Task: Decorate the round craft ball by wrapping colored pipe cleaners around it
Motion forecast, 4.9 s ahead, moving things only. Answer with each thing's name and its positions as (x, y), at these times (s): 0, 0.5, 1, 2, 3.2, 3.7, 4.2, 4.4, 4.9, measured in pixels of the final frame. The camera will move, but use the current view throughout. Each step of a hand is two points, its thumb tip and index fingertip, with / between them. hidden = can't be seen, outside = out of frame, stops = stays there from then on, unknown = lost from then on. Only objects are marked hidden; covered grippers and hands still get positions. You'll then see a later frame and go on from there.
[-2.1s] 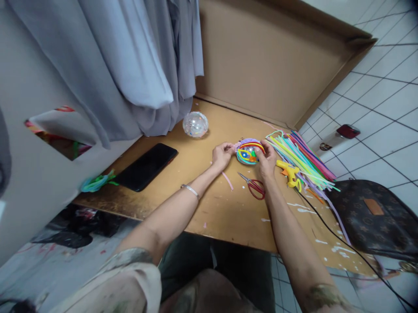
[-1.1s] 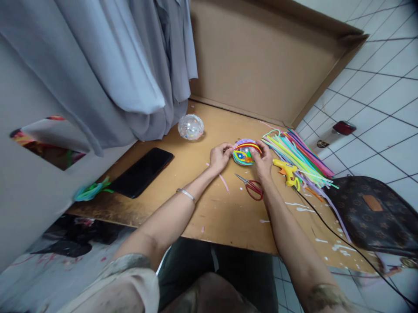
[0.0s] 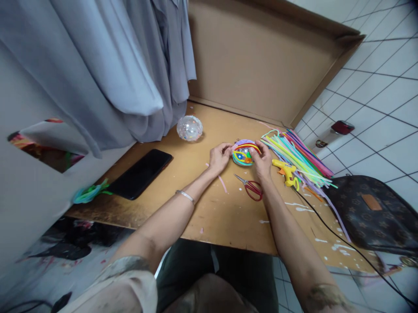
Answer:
wavy pink pipe cleaner: (233, 148) (234, 147) (234, 147) (233, 149) (234, 149) (230, 145) (244, 149) (250, 156) (253, 158)
left hand: (231, 149)/(234, 147) (233, 150)/(235, 149) (233, 151)/(236, 149) (228, 150)/(233, 147) (230, 152)/(232, 153) (228, 146)/(228, 150) (245, 150)/(241, 153) (252, 157)/(248, 160) (250, 160)/(252, 160)
right hand: (250, 148)/(254, 143) (249, 149)/(253, 143) (248, 149)/(252, 143) (251, 147)/(255, 142) (250, 148)/(254, 143) (251, 148)/(255, 141) (250, 154)/(248, 151) (252, 158)/(250, 158) (255, 158)/(253, 163)

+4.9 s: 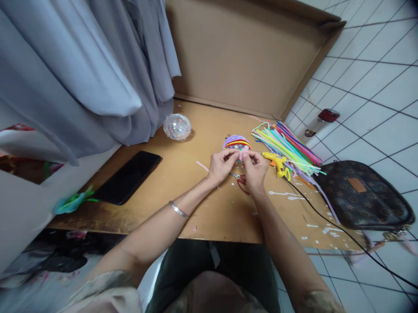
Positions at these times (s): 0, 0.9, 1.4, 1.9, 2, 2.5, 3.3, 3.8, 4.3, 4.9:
wavy pink pipe cleaner: (242, 152) (242, 155) (241, 154) (238, 154) (238, 155) (238, 155) (237, 154) (241, 150) (255, 142) (251, 146)
left hand: (240, 155)/(242, 154) (239, 157)/(243, 159) (242, 154)/(242, 156) (242, 151)/(239, 155) (241, 151)/(239, 156) (241, 151)/(239, 156) (240, 150)/(236, 159) (237, 146)/(234, 152) (248, 154)/(239, 136) (238, 155)/(237, 140)
right hand: (243, 151)/(242, 156) (242, 153)/(241, 160) (241, 153)/(241, 158) (237, 157)/(236, 161) (237, 156)/(236, 160) (238, 155)/(238, 160) (240, 153)/(236, 152) (255, 146)/(255, 150) (259, 138)/(257, 140) (254, 146)/(251, 144)

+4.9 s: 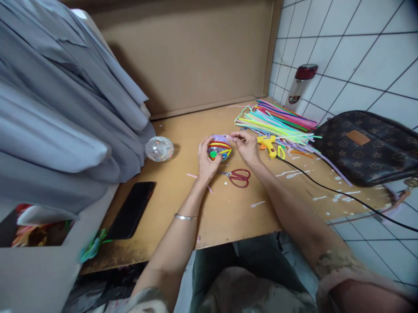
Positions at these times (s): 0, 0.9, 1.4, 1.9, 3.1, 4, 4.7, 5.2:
round craft ball decorated with colored pipe cleaners: (219, 148) (211, 149) (220, 151) stops
wavy pink pipe cleaner: (230, 139) (227, 141) (219, 140) (220, 143) stops
left hand: (221, 153)/(215, 139) (212, 149)/(199, 142) (227, 155)/(219, 143) (217, 148)/(220, 143) (214, 147)/(215, 140) (214, 147)/(217, 141) (214, 147)/(214, 141) (214, 147)/(216, 144)
right hand: (232, 138)/(228, 138) (227, 141)/(227, 141) (226, 141)/(218, 142) (222, 143)/(217, 136) (228, 140)/(226, 143) stops

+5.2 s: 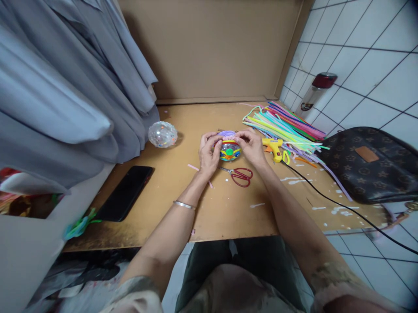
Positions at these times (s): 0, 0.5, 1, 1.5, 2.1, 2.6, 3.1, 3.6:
left hand: (221, 142)/(224, 139) (223, 140)/(222, 141) (220, 139)/(221, 140) (221, 142)/(220, 136) (225, 145)/(219, 135) (225, 145)/(217, 134) (229, 147)/(220, 134) (229, 146)/(220, 134)

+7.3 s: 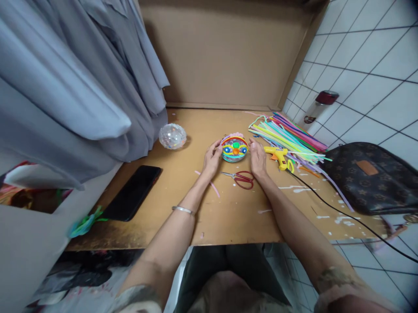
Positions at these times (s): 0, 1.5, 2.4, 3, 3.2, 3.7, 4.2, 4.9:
left hand: (222, 145)/(221, 141) (230, 156)/(223, 141) (232, 155)/(222, 142) (234, 155)/(225, 144) (234, 155)/(225, 144) (235, 154)/(225, 142) (233, 154)/(224, 141) (220, 156)/(217, 145)
right hand: (255, 144)/(247, 138) (249, 145)/(244, 141) (246, 146)/(247, 142) (245, 146)/(245, 140) (246, 146)/(245, 140) (246, 145)/(245, 139) (247, 144)/(245, 139) (264, 130)/(257, 129)

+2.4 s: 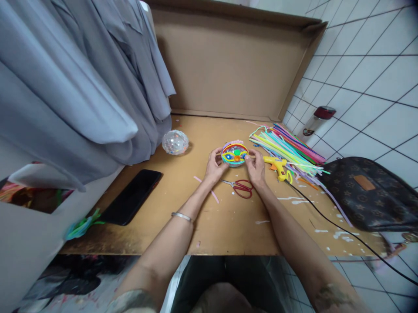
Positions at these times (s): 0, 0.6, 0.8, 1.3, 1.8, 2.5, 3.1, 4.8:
left hand: (232, 163)/(223, 150) (233, 163)/(225, 152) (234, 164)/(225, 152) (234, 163)/(225, 150) (233, 163)/(225, 150) (220, 163)/(218, 152) (222, 164)/(221, 154) (224, 162)/(228, 147)
right hand: (246, 156)/(247, 151) (245, 155)/(245, 149) (245, 155)/(245, 149) (246, 154)/(245, 148) (247, 154)/(245, 148) (263, 141)/(257, 139) (279, 150)/(277, 148) (293, 145)/(289, 144)

